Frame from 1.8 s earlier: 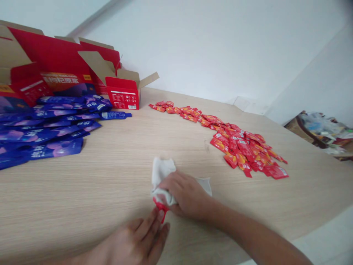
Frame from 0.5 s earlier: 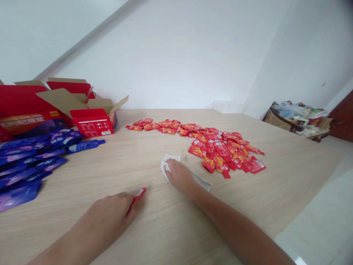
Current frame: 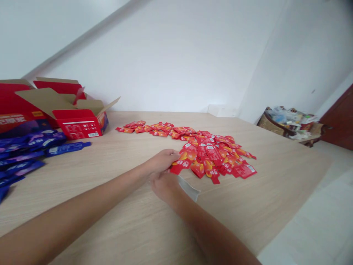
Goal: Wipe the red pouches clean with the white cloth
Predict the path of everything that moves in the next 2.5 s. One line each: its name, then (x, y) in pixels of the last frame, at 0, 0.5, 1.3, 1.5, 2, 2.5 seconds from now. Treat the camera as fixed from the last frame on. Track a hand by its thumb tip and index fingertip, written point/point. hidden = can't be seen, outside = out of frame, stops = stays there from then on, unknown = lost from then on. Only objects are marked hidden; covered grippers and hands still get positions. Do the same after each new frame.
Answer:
white cloth: (186, 188) (187, 188) (155, 179) (155, 178) (156, 178) (158, 176)
red pouch: hidden hidden (158, 134) (158, 134) (156, 137) (123, 152)
left hand: (184, 154)/(182, 160) (198, 146)/(198, 143) (153, 147)/(151, 141) (158, 140)/(157, 133) (156, 141)/(154, 137) (125, 158)/(122, 161)
right hand: (151, 176)/(149, 168) (151, 178)/(149, 172) (151, 188)/(152, 187) (152, 188)/(150, 185) (152, 188)/(152, 185) (153, 184)/(155, 183)

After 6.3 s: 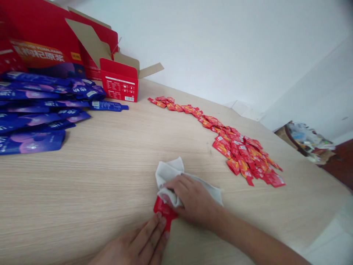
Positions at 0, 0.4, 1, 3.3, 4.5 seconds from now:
white cloth: (172, 179) (175, 182) (195, 159) (178, 179) (174, 165)
red pouch: (166, 207) (167, 201) (171, 196) (163, 199) (161, 203)
left hand: (156, 254)/(168, 238) (157, 256)/(169, 237) (160, 254)/(169, 236) outside/(164, 229) (158, 264)/(162, 234)
right hand: (167, 200)/(163, 191) (174, 194)/(172, 186) (194, 158)/(192, 153) (177, 194)/(174, 188) (166, 179)/(166, 171)

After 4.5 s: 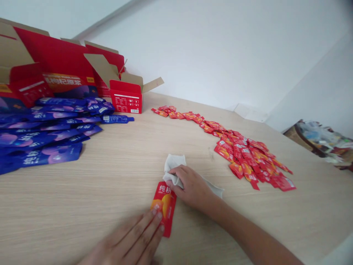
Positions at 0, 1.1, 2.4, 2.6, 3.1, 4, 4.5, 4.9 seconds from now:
white cloth: (176, 170) (157, 200) (161, 197) (165, 173) (192, 172) (217, 182) (230, 187) (199, 169)
red pouch: (164, 205) (161, 203) (160, 202) (163, 205) (164, 203) (217, 170) hidden hidden
left hand: (162, 262)/(165, 234) outside/(162, 240) outside/(164, 236) outside/(161, 238) (157, 209)/(162, 204) (225, 155)/(219, 165) unknown
right hand: (169, 184)/(169, 176) (160, 222)/(157, 215) (161, 222)/(154, 216) (163, 190)/(157, 182) (192, 178)/(189, 175) unknown

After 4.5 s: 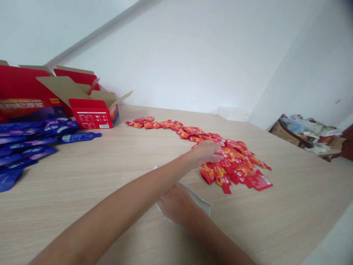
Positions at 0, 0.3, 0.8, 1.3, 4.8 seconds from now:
white cloth: (193, 198) (161, 182) (160, 186) (163, 191) (127, 186)
right hand: (156, 195)/(148, 186) (157, 196)/(153, 187) (161, 204)/(152, 197) (160, 210)/(155, 203) (124, 191)/(122, 188)

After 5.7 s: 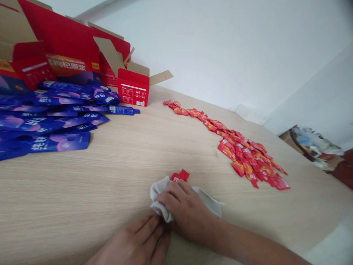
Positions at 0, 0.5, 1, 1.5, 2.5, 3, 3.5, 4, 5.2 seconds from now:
white cloth: (164, 196) (164, 198) (174, 184) (188, 165) (175, 178) (203, 167) (216, 171) (216, 175) (213, 179)
red pouch: (174, 185) (174, 186) (168, 205) (173, 196) (168, 200) (183, 193) (181, 191) (258, 151) hidden
left hand: (162, 248)/(167, 232) (168, 254)/(170, 234) (169, 253)/(170, 234) (167, 250)/(170, 234) (164, 260)/(169, 234) (172, 218)/(180, 212) (189, 189)/(185, 178) (263, 145)/(256, 151) (201, 137)/(200, 132)
right hand: (166, 201)/(161, 197) (169, 203)/(164, 197) (175, 191)/(171, 185) (185, 170)/(183, 166) (173, 189)/(169, 182) (203, 167)/(201, 163) (215, 170)/(213, 169) (213, 169)/(211, 163) (214, 178)/(210, 176)

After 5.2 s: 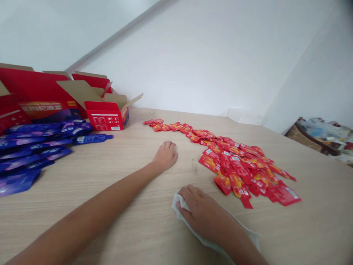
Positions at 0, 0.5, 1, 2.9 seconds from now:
white cloth: (183, 206) (180, 206) (179, 205) outside
red pouch: (161, 128) (161, 127) hidden outside
left hand: (178, 153)/(177, 146) (167, 136)/(165, 130) unknown
right hand: (182, 205)/(180, 203) (182, 210)/(177, 203) (180, 210)/(176, 203) outside

